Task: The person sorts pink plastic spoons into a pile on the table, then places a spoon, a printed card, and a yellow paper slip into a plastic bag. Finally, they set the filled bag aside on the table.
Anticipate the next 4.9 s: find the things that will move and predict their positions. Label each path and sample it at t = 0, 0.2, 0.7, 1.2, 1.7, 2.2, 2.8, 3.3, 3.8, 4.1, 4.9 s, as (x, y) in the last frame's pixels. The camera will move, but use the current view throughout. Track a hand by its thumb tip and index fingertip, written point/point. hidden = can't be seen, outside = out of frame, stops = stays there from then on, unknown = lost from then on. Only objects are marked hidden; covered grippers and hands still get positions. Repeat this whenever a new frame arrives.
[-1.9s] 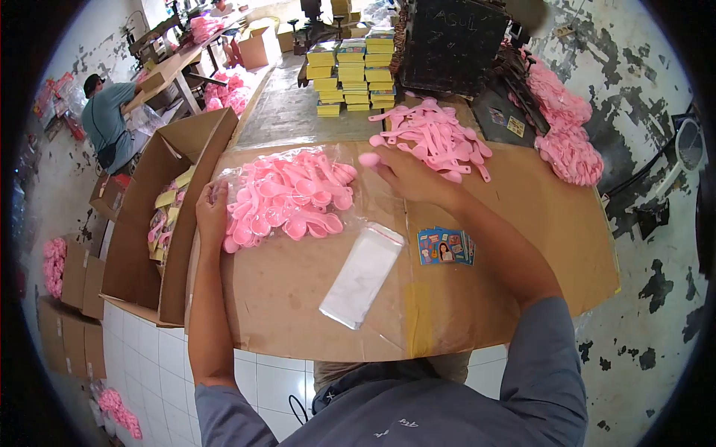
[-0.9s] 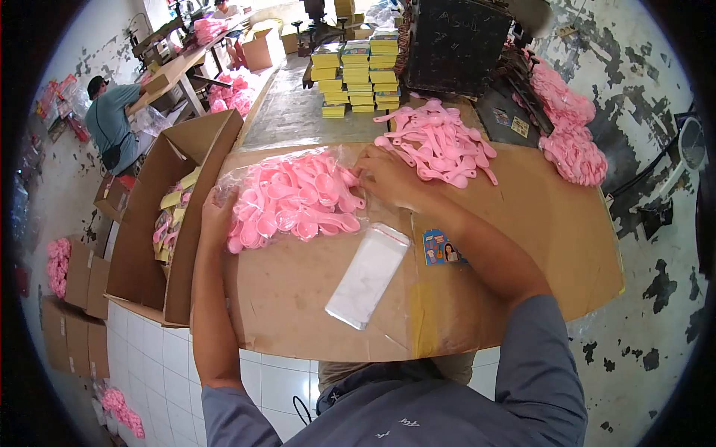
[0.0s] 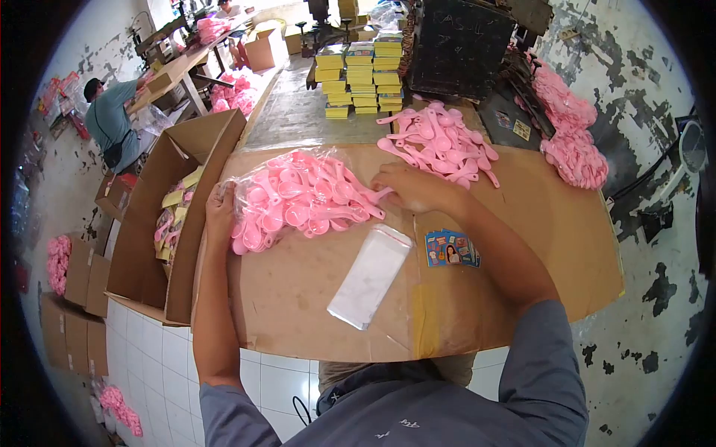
pink plastic spoon: (378, 196) (377, 166) hidden hidden hidden hidden hidden hidden hidden hidden hidden
left hand: (231, 183)/(238, 186) (226, 187)/(224, 185) (239, 197)/(236, 200) (240, 187)/(246, 191) (233, 181)/(239, 177) (241, 187)/(243, 181) (243, 186)/(247, 182) stops
right hand: (390, 200)/(371, 184) (390, 176)/(387, 164) (408, 160)/(412, 150) (356, 197)/(355, 184) (429, 125)/(434, 112) (368, 190)/(364, 181) (364, 194)/(363, 182) (388, 164)/(392, 157) (383, 159)/(383, 157) (451, 97)/(460, 78) (446, 128)/(434, 108)

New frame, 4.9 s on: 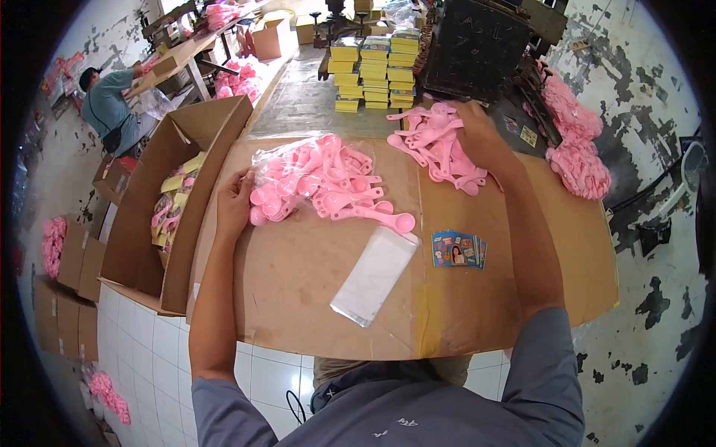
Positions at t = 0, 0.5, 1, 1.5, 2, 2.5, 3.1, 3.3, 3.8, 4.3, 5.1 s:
pink plastic spoon: hidden hidden (366, 201) (398, 186) hidden hidden hidden hidden hidden hidden hidden
pink plastic spoon: hidden hidden hidden hidden hidden (372, 198) (372, 198) (367, 196) (455, 104) hidden hidden
left hand: (251, 173)/(256, 170) (252, 174)/(255, 170) (252, 173)/(257, 170) (252, 173)/(255, 173) (257, 173)/(259, 180) (255, 173)/(254, 174) (260, 176)/(260, 172) (260, 177)/(258, 171) (261, 179)/(261, 173) (263, 183)/(257, 171) (267, 194)/(264, 171)
right hand: (459, 129)/(449, 108) (396, 223)/(390, 203) (428, 159)/(426, 132) (417, 189)/(416, 184) (370, 188)/(364, 171) (393, 185)/(386, 171) (397, 195)/(384, 164) (381, 203)/(370, 184) (465, 129)/(462, 116) (360, 190)/(349, 162) (397, 176)/(382, 151)

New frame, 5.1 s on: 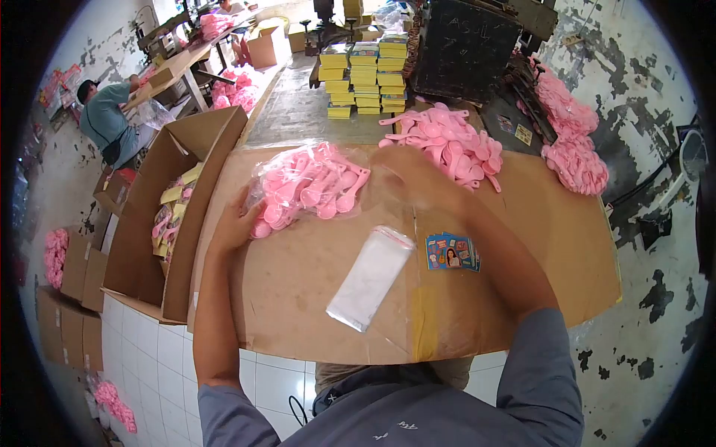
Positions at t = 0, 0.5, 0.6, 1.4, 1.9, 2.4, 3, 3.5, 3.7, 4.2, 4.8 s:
pink plastic spoon: hidden hidden hidden hidden hidden hidden hidden (380, 191) (372, 190) (395, 179) hidden
left hand: (262, 203)/(259, 181) (258, 192)/(256, 183) (259, 192)/(256, 183) (258, 186)/(261, 189) (259, 184)/(253, 180) (254, 179)/(247, 176) (249, 186)/(240, 170) (263, 188)/(258, 172) stops
right hand: (388, 182)/(373, 157) (364, 207)/(352, 186) (367, 204)/(353, 186) (344, 178)/(350, 168) (395, 164)/(400, 163) (371, 201)/(356, 188) (380, 213)/(377, 203) (444, 136)/(442, 118) (376, 199)/(361, 182) (418, 176)/(407, 165) (354, 216)/(334, 194)

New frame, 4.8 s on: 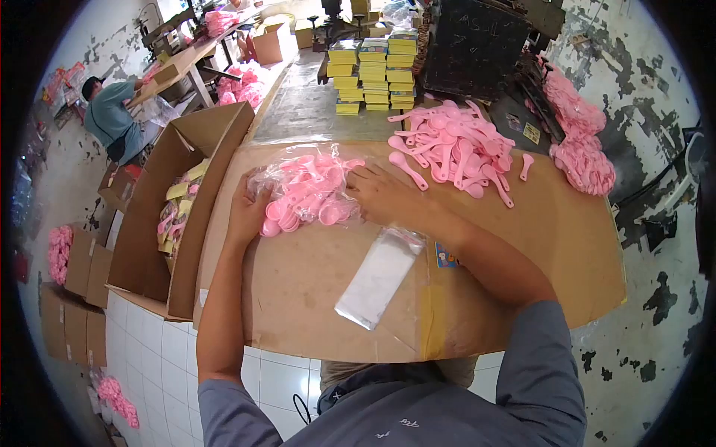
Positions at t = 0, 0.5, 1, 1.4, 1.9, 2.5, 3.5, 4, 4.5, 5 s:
small bunch of pink plastic spoons: hidden hidden hidden hidden hidden hidden (365, 197) (392, 193) (394, 206) hidden
left hand: (272, 183)/(267, 169) (269, 196)/(242, 186) (269, 189)/(272, 188) (262, 178)/(267, 173) (272, 180)/(268, 172) (269, 177)/(259, 166) (273, 181)/(271, 168) stops
right hand: (363, 213)/(344, 190) (463, 139)/(462, 125) (367, 206)/(352, 193) (447, 170)/(439, 158) (372, 193)/(357, 176) (434, 164)/(434, 157) (380, 189)/(369, 181) (417, 180)/(406, 167) (417, 193)/(415, 189) (470, 134)/(469, 119)

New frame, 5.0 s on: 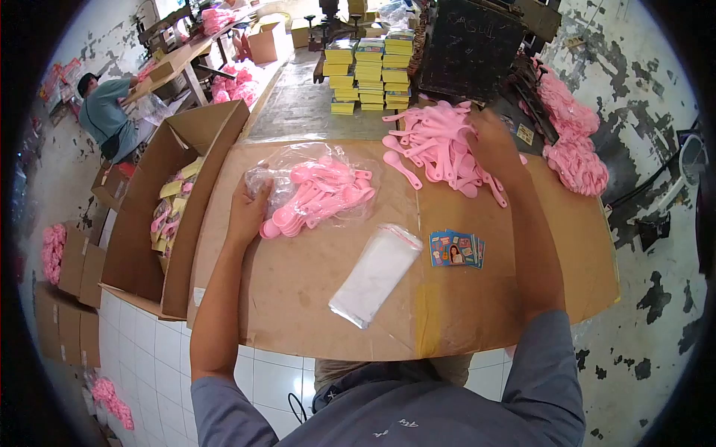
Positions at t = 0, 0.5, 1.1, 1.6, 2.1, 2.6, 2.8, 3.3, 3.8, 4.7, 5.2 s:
right hand: (465, 134)/(464, 119) (361, 201)/(342, 181) (382, 190)/(372, 181) (421, 165)/(414, 150) (361, 196)/(357, 185) (463, 120)/(466, 110) (381, 180)/(377, 167) (353, 184)/(348, 172) (446, 148)/(438, 140) (367, 195)/(367, 179) (432, 134)/(428, 114)

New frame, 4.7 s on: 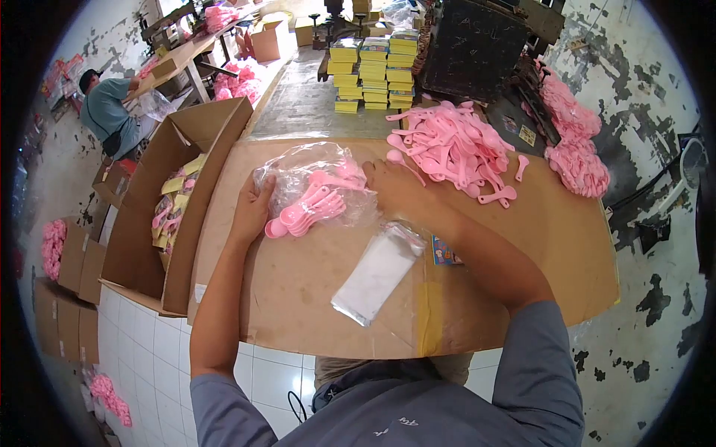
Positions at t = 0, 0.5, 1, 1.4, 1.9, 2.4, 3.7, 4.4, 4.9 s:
pink plastic spoon: hidden (372, 193) (343, 180) (444, 116) hidden hidden hidden hidden hidden
right hand: (371, 193)/(371, 177) (437, 133)/(432, 114) (373, 198)/(362, 182) (466, 131)/(455, 121) (346, 220)/(327, 204) (368, 206)/(359, 194) (366, 209)/(375, 206) (380, 213)/(382, 204) (367, 218)/(379, 213)

